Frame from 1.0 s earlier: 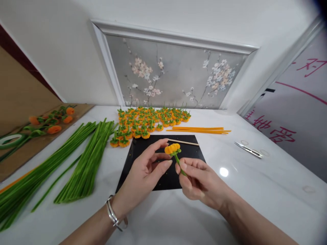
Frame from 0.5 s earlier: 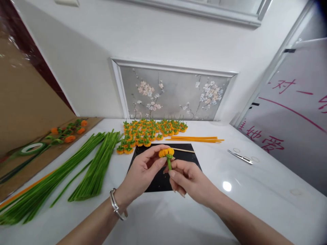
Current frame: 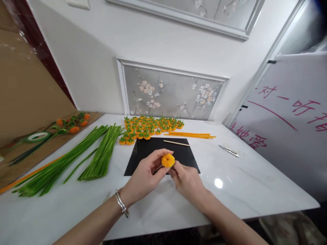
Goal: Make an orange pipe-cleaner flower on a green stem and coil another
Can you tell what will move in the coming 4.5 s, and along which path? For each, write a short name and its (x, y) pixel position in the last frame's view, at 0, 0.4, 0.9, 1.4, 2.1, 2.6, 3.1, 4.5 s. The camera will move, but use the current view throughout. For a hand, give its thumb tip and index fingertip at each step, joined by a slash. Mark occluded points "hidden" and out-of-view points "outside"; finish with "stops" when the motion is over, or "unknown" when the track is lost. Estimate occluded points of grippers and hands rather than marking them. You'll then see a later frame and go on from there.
orange pipe-cleaner flower with green stem: (168, 161) (166, 166) (167, 170) (169, 170) (166, 169) (166, 168) (165, 170) (165, 167)
left hand: (169, 167)/(172, 154) (162, 172)/(167, 152) (165, 175)/(169, 166) (164, 173)/(166, 170) (165, 176)/(169, 164) (164, 174)/(167, 165) (166, 175)/(168, 169) (166, 173)/(165, 159)
right hand: (173, 169)/(170, 170) (169, 172)/(166, 162) (169, 175)/(166, 166) (168, 175)/(168, 168) (169, 174)/(167, 163) (170, 173)/(166, 166) (171, 172)/(164, 170) (172, 170)/(167, 163)

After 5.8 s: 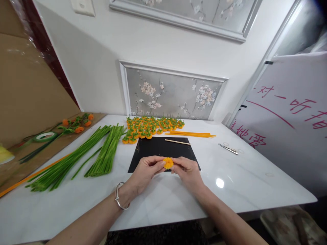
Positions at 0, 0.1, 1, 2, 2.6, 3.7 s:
orange pipe-cleaner flower with green stem: (168, 163) (169, 162) (169, 158) (163, 158) (161, 159) (146, 141)
left hand: (166, 163)/(168, 160) (164, 159)/(166, 153) (167, 165)/(165, 146) (164, 160)/(164, 151) (161, 158)/(164, 154) (152, 160)/(156, 159)
right hand: (173, 165)/(168, 161) (173, 164)/(169, 159) (174, 162)/(170, 155) (173, 164)/(168, 160) (171, 159)/(164, 152) (145, 135)/(144, 140)

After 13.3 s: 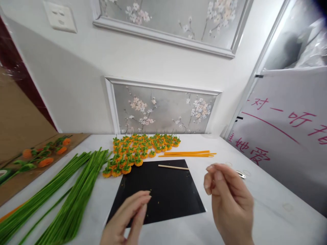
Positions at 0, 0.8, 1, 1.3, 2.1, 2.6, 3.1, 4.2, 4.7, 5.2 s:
orange pipe cleaner: hidden hidden hidden hidden hidden hidden hidden (198, 190) (168, 241) (147, 236)
orange pipe cleaner: hidden hidden hidden hidden hidden hidden hidden (209, 167) (207, 207) (202, 195)
left hand: (146, 211)/(149, 201) (164, 179)/(165, 180) (163, 183)/(164, 184) (165, 187)/(168, 188) (164, 190)/(169, 191) (165, 190)/(169, 191) (166, 190)/(170, 191) (164, 183)/(167, 182) (154, 171)/(158, 175) (165, 184)/(166, 189)
right hand: (218, 174)/(215, 166) (176, 153)/(174, 153) (174, 154)/(175, 153) (179, 154)/(176, 156) (179, 152)/(175, 152) (180, 155)/(174, 155) (175, 157)/(173, 159) (178, 163)/(175, 160) (167, 181)/(162, 171) (169, 184)/(168, 187)

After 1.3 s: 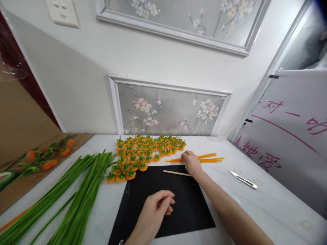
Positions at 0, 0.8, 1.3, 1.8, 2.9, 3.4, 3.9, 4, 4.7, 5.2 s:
orange pipe cleaner: hidden hidden hidden hidden (209, 202) outside outside outside outside outside
orange pipe cleaner: hidden hidden hidden hidden (221, 178) (221, 226) (214, 209) (214, 208) (214, 211) (213, 215)
left hand: (173, 197)/(176, 197) (172, 200)/(177, 201) (173, 201)/(177, 201) (174, 201)/(178, 201) (172, 193)/(175, 190) (162, 181)/(166, 184) (173, 194)/(174, 198) (175, 195)/(176, 201) (176, 198)/(175, 203) (176, 193)/(173, 205)
right hand: (185, 158)/(182, 159) (185, 156)/(181, 156) (186, 159)/(179, 159) (181, 161)/(179, 163) (186, 170)/(183, 166) (176, 192)/(170, 180) (177, 194)/(176, 196) (177, 195)/(177, 192) (177, 196)/(175, 195) (177, 197)/(173, 196)

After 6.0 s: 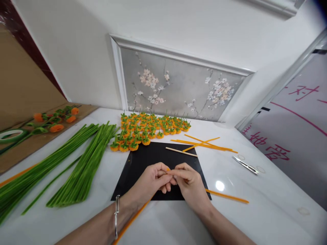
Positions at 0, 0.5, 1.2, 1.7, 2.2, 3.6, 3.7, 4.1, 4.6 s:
orange pipe cleaner: (140, 211) (139, 210) (132, 214) (135, 210) (133, 213) (171, 181) (173, 182) (168, 178) (170, 181)
orange pipe cleaner: (209, 192) (210, 190) (211, 182) (205, 167) (207, 174) (223, 201) (226, 203) (234, 209) (212, 185)
left hand: (175, 175)/(172, 177) (172, 173)/(172, 178) (170, 179)/(173, 183) (171, 179)/(171, 184) (175, 182)/(172, 189) (159, 184)/(167, 190) (159, 185)/(167, 190) (168, 181)/(167, 181) (164, 179)/(165, 189)
right hand: (177, 172)/(166, 173) (179, 176)/(163, 168) (179, 176)/(174, 181) (182, 174)/(171, 176) (180, 177)/(174, 183) (180, 183)/(181, 191) (180, 183)/(182, 192) (178, 175)/(175, 185) (179, 178)/(175, 184)

